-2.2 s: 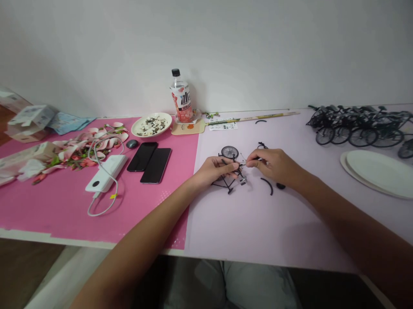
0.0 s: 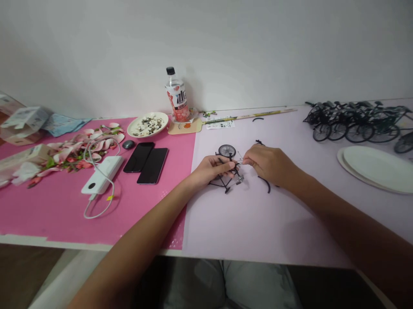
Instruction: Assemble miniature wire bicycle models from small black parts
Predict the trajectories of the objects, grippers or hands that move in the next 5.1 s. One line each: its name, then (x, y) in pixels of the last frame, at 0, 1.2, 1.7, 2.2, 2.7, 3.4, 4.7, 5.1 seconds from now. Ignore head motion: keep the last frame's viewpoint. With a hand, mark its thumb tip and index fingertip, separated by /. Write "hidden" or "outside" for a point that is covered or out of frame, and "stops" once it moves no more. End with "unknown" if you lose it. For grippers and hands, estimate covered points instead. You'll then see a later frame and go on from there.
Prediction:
black miniature bicycle frame: (227, 174) (227, 174) (227, 174) (226, 171) (225, 168) (228, 160) (232, 154) (226, 158)
small metal screwdriver: (242, 163) (242, 163) (242, 163) (246, 156) (252, 146) (246, 157) (255, 154) (251, 154)
left hand: (238, 166)/(236, 167) (238, 166)/(235, 167) (239, 166)/(235, 168) (238, 165)/(234, 164) (235, 167)/(233, 158) (229, 161)/(235, 155) (236, 159)/(234, 156) (240, 168)/(237, 169)
right hand: (245, 159)/(249, 168) (242, 161)/(249, 165) (243, 160)/(250, 165) (250, 152)/(253, 157) (252, 149)/(251, 148) (238, 160)/(237, 161) (253, 149)/(246, 154) (249, 153)/(244, 156)

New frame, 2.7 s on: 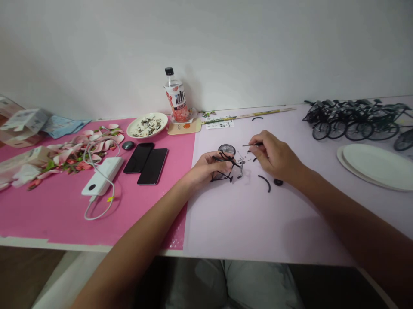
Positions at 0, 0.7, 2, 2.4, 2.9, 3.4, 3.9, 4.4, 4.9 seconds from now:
black miniature bicycle frame: (225, 167) (228, 159) (232, 154) (226, 157) (217, 148) (203, 142) (201, 143) (204, 143) (204, 146)
small metal screwdriver: (252, 145) (246, 156) (255, 153) (250, 153) (262, 139) (285, 124) (273, 131) (269, 134) hidden
left hand: (235, 167)/(232, 158) (229, 161)/(234, 154) (236, 159)/(233, 155) (240, 168)/(237, 169) (231, 157)/(225, 160) (217, 147)/(213, 152) (214, 145)/(210, 150) (219, 147)/(216, 150) (218, 149)/(213, 152)
right hand: (251, 149)/(251, 148) (237, 160)/(237, 161) (253, 149)/(246, 154) (249, 152)/(243, 155) (262, 139)/(256, 140) (276, 126)/(271, 136) (259, 141)/(269, 141) (257, 143)/(267, 145) (239, 166)/(245, 163)

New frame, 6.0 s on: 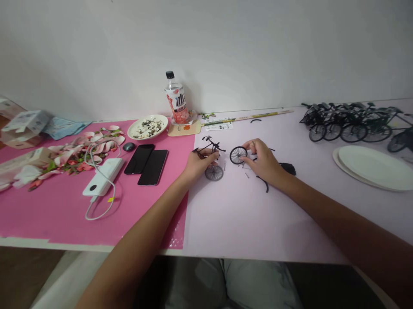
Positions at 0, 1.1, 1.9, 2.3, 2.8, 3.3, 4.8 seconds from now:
miniature spoked wheel: (238, 155) (235, 153) (231, 152) stops
left hand: (221, 154)/(218, 156) (230, 159)/(225, 162) (226, 157)/(221, 159) stops
right hand: (242, 157)/(252, 154) (239, 152)/(259, 151) (277, 126)/(269, 142) (270, 136)/(268, 141) (270, 138)/(265, 141) (251, 155)/(242, 155) (251, 154)/(250, 159)

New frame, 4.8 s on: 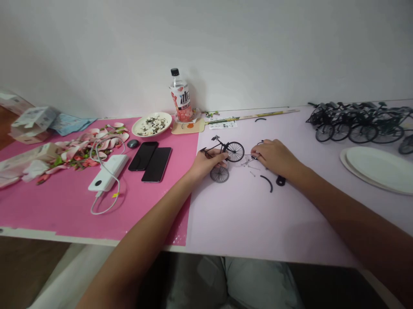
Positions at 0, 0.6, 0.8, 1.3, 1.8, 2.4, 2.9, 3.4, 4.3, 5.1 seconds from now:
thin silver wire part: (248, 160) (248, 158) (250, 147) (232, 161) (232, 161) (238, 158) hidden hidden hidden hidden
left hand: (231, 155)/(225, 158) (230, 155)/(224, 158) (228, 152)/(224, 154) (227, 148)/(224, 151) (228, 149)/(226, 154) (231, 149)/(228, 154) (236, 154)/(233, 161) (239, 158)/(235, 159) (232, 153)/(227, 152) (233, 154)/(227, 153)
right hand: (255, 153)/(253, 158) (255, 152)/(253, 157) (256, 147)/(255, 151) (234, 160)/(237, 168) (233, 161)/(239, 170) (237, 158)/(242, 164) (244, 153)/(250, 153) (243, 151)/(246, 151) (257, 176)/(260, 175) (249, 174)/(247, 173)

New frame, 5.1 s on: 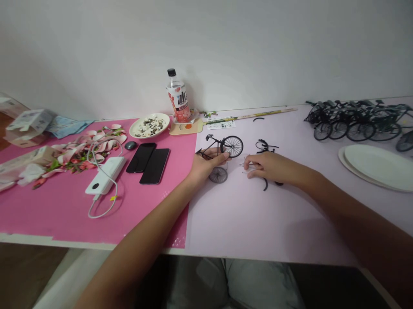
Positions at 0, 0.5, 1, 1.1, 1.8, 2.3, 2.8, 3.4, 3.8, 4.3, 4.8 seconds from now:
black miniature bicycle frame: (212, 147) (212, 147) (213, 148) (213, 149) (217, 150) (219, 153) (220, 156) stops
miniature spoked wheel: (232, 146) (232, 147) (232, 147) (232, 148) (237, 152) (235, 152) (236, 152) (237, 153) (235, 152) (235, 155) (234, 155)
left hand: (231, 154)/(225, 153) (231, 154)/(226, 153) (232, 155)/(226, 153) (233, 155)/(226, 154) (237, 161)/(231, 158) (236, 160)/(228, 163) (235, 160)/(229, 162) (231, 160)/(230, 158) (231, 161)/(229, 158) (231, 164)/(228, 163) (230, 163)/(226, 165)
right hand: (248, 174)/(246, 173) (249, 173)/(242, 175) (243, 170)/(241, 174) (243, 164)/(239, 168) (243, 155)/(239, 157) (243, 156)/(241, 157) (244, 157)/(244, 160) (241, 159)/(245, 166) (239, 159)/(242, 162) stops

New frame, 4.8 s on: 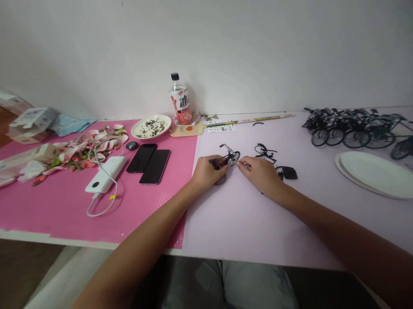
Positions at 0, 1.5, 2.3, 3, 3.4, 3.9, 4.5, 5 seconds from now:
left hand: (229, 166)/(225, 167) (230, 165)/(224, 167) (230, 164)/(227, 163) (231, 164)/(228, 162) (230, 164)/(228, 162) (231, 165)/(229, 164) (231, 163)/(229, 159) (230, 163)/(230, 159)

